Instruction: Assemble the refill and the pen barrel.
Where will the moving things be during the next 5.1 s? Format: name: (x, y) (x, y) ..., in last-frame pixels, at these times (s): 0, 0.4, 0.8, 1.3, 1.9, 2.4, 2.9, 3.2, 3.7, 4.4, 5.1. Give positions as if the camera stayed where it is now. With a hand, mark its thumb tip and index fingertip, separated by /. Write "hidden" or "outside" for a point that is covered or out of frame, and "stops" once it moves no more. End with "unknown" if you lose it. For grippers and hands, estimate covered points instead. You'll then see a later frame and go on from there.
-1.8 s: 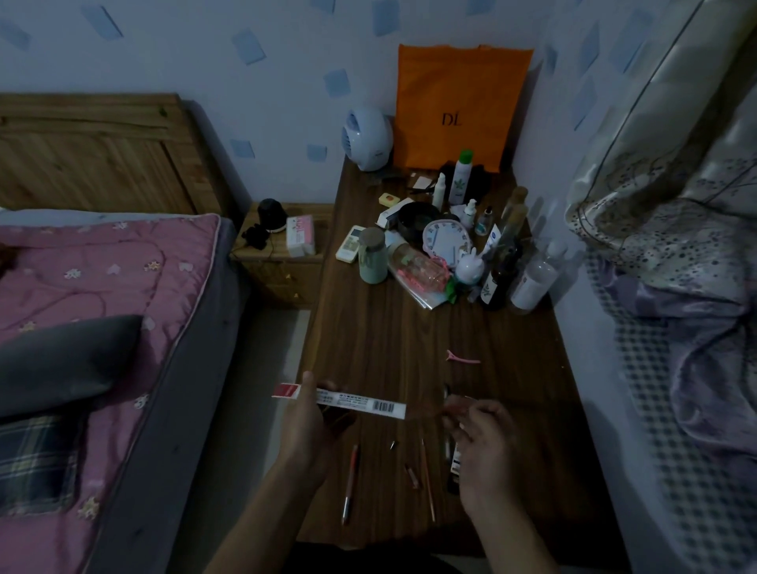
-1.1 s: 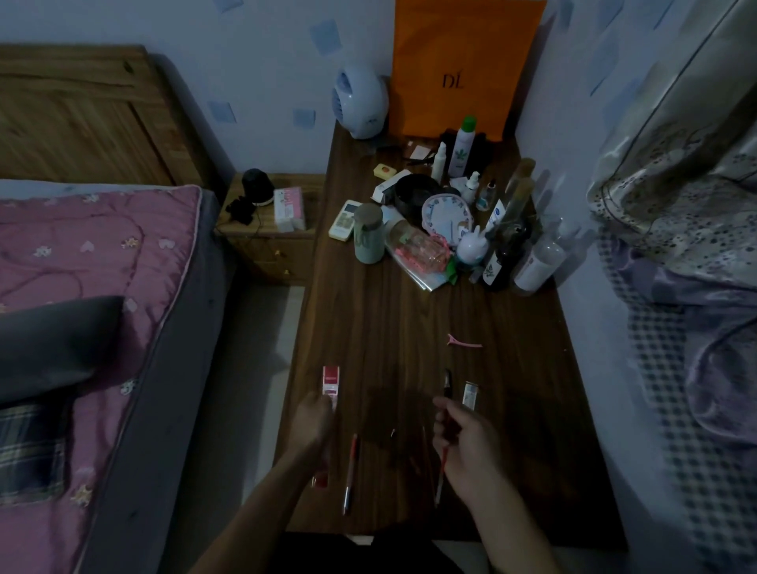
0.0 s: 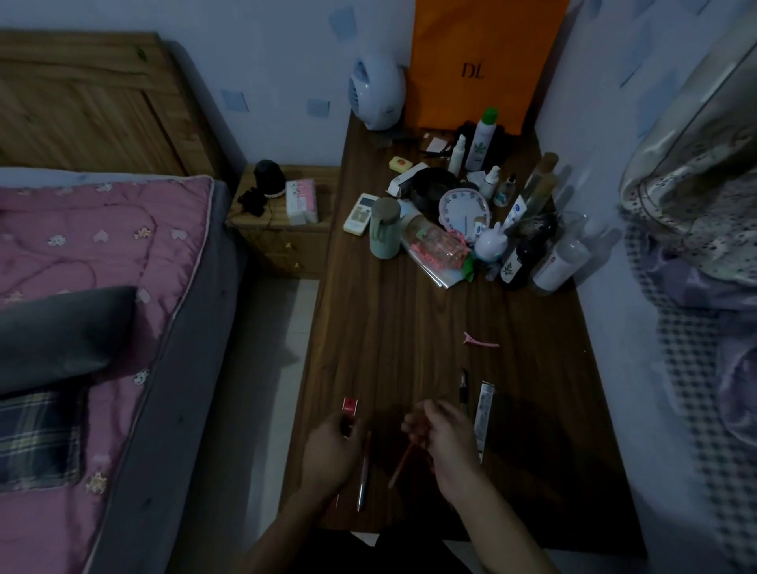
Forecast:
thin red pen refill: (410, 447) (404, 447) (407, 459) (405, 466) (374, 455) (389, 460) (390, 461) (389, 459) (394, 458) (462, 456) (472, 446)
pen barrel with red grip: (363, 472) (363, 472) (363, 472) (363, 472) (363, 472) (363, 472) (363, 472) (363, 472) (363, 472) (369, 462) (377, 458)
left hand: (361, 418)/(365, 428) (398, 432)/(408, 458) (403, 454)/(406, 474) (405, 461)/(410, 493) (369, 458)/(380, 479) (382, 465)/(392, 484) (384, 467)/(393, 483) (382, 467)/(390, 482) (390, 461)/(401, 476) (384, 458)/(386, 460) (392, 451)/(397, 455)
right hand: (426, 406)/(413, 405) (420, 414)/(407, 419) (427, 440)/(420, 445) (432, 448)/(425, 454) (450, 459)/(447, 456) (471, 490)/(473, 491) (469, 493)/(471, 490) (473, 494)/(475, 486) (481, 466)/(479, 462) (469, 417)/(453, 429) (484, 404)/(466, 413)

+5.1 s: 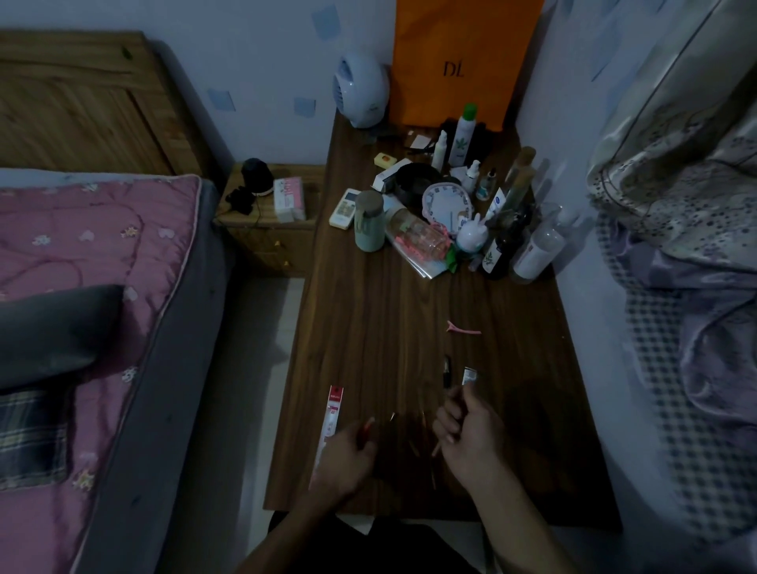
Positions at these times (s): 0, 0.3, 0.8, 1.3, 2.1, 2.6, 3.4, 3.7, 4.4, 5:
thin red pen refill: (451, 424) (457, 391) (451, 401) (436, 410) (408, 436) (395, 442) hidden hidden hidden hidden
pen barrel with red grip: (361, 440) (384, 452) (393, 469) (385, 477) (386, 467) (383, 464) (338, 456) (336, 446) (329, 440) (347, 440)
small metal pen tip: (392, 417) (392, 417) (392, 417) (392, 417) (392, 417) (392, 417) (392, 417) (392, 415) (389, 416) (386, 401)
left hand: (376, 432)/(381, 437) (411, 435)/(416, 457) (422, 448)/(410, 469) (414, 454)/(422, 479) (414, 446)/(416, 466) (410, 441)/(412, 462) (358, 435)/(361, 463) (358, 425)/(358, 455) (352, 420)/(351, 447) (374, 422)/(376, 451)
right hand: (463, 383)/(445, 392) (480, 349)/(459, 368) (472, 352)/(452, 380) (444, 372)/(427, 401) (411, 418)/(408, 418) (403, 426)/(398, 416) (396, 415)/(391, 412) (399, 415)/(389, 413) (394, 415)/(389, 420) (385, 398)/(382, 395)

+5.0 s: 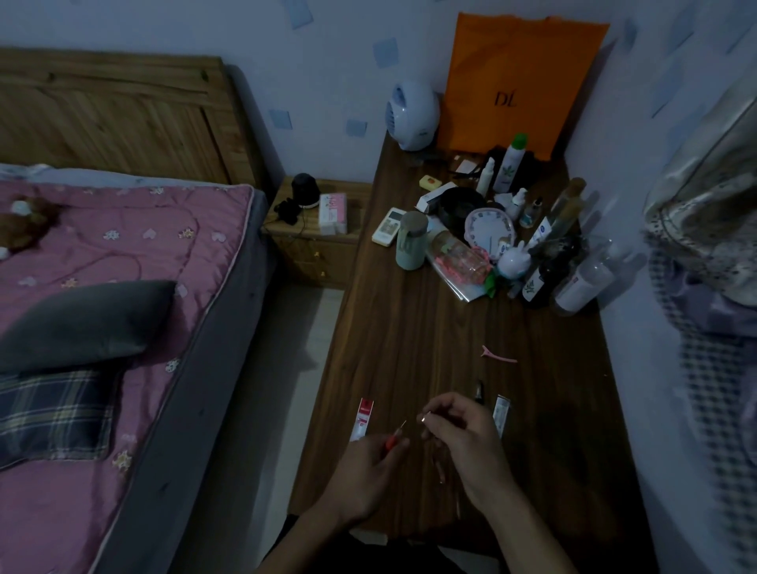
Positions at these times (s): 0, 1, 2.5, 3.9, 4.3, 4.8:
pen barrel with red grip: (381, 453) (409, 477) (412, 473) (414, 469) (416, 467) (417, 455)
small metal pen tip: (422, 419) (437, 453) (440, 451) (437, 442) (437, 439) (437, 432)
left hand: (408, 438)/(407, 469) (442, 464)/(435, 509) (444, 463)/(440, 496) (447, 456)/(435, 495) (449, 451)/(456, 492) (442, 446)/(446, 438)
right hand: (421, 416)/(418, 413) (434, 455)/(429, 450) (439, 461)/(430, 443) (434, 442)/(426, 439) (434, 439)/(422, 437) (428, 433)/(424, 428)

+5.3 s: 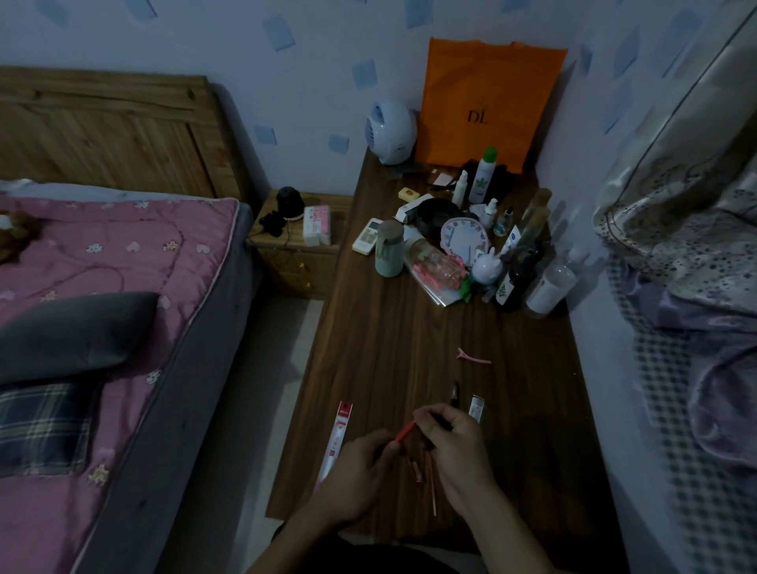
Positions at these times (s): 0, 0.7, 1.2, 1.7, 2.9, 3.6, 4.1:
pen barrel with red grip: (393, 443) (376, 450) (371, 463) (373, 458) stops
small metal pen tip: (397, 425) (385, 424) (375, 434) stops
thin red pen refill: (432, 478) (432, 478) (432, 478) (432, 478) hidden (419, 473) (420, 453)
left hand: (400, 440)/(407, 460) (382, 458)/(386, 461) (377, 471)/(371, 470) (381, 464)/(373, 461) (431, 493)/(421, 491) (426, 470)/(429, 482) (405, 456)/(412, 473)
right hand: (415, 412)/(411, 412) (468, 459)/(464, 454) (470, 517)/(471, 508) (458, 500)/(459, 495) (471, 493)/(464, 488) (485, 461)/(481, 453) (472, 421)/(463, 411)

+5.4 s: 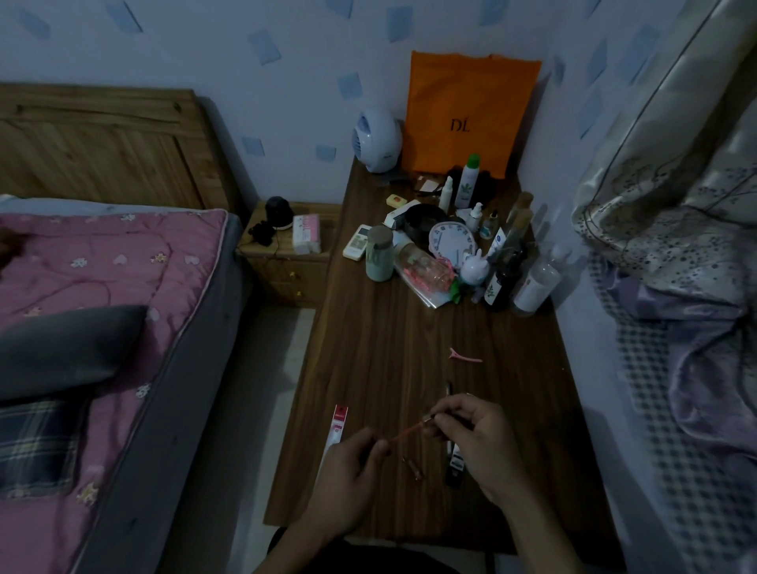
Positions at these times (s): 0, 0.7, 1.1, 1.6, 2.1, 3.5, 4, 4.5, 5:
red and white refill wrapper: (329, 450) (329, 450) (329, 450) (329, 450) (329, 450) (329, 450) (323, 455) (330, 433) (359, 425)
thin red pen refill: (402, 434) (397, 438) (396, 441) (392, 437) (392, 441) (411, 453) (410, 455) (411, 426) (424, 401)
left hand: (385, 442)/(387, 461) (380, 445)/(384, 468) (380, 445)/(378, 468) (372, 445)/(376, 463) (372, 450)/(382, 467) (327, 476)/(336, 460) (323, 481)/(336, 466) (346, 427)/(342, 428) (374, 412)/(373, 438)
right hand: (437, 417)/(426, 410) (428, 424)/(420, 416) (426, 427)/(417, 426) (416, 422)/(408, 413) (412, 424)/(405, 418) (427, 425)/(416, 431) (423, 429)/(413, 433) (430, 400)/(418, 399) (450, 381)/(440, 377)

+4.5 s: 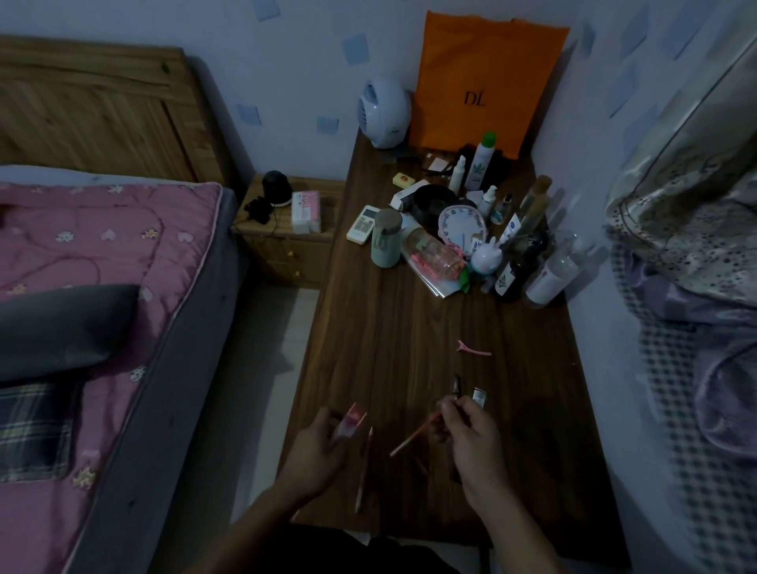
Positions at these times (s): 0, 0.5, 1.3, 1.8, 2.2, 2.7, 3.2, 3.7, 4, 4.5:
red and white refill wrapper: (338, 436) (376, 440) (373, 489) (370, 493) (375, 495) (383, 495) (386, 492) (390, 488) stops
thin red pen refill: (422, 428) (438, 404) (440, 399) (441, 400) (453, 390) (462, 394) (436, 410) stops
left hand: (354, 427)/(350, 427) (387, 419)/(386, 447) (367, 394)/(390, 427) (365, 395)/(401, 431) (388, 410)/(417, 439) (419, 429)/(421, 447) (426, 423)/(424, 439) (429, 419)/(429, 435) (434, 413)/(436, 431) (434, 427)/(442, 430)
right hand: (444, 402)/(431, 402) (468, 385)/(457, 380) (468, 384)/(457, 382) (464, 392)/(448, 392) (478, 380)/(466, 378) (485, 370)/(474, 374) (437, 396)/(431, 385) (449, 398)/(450, 387) (441, 408)/(438, 394) (437, 404)/(435, 390)

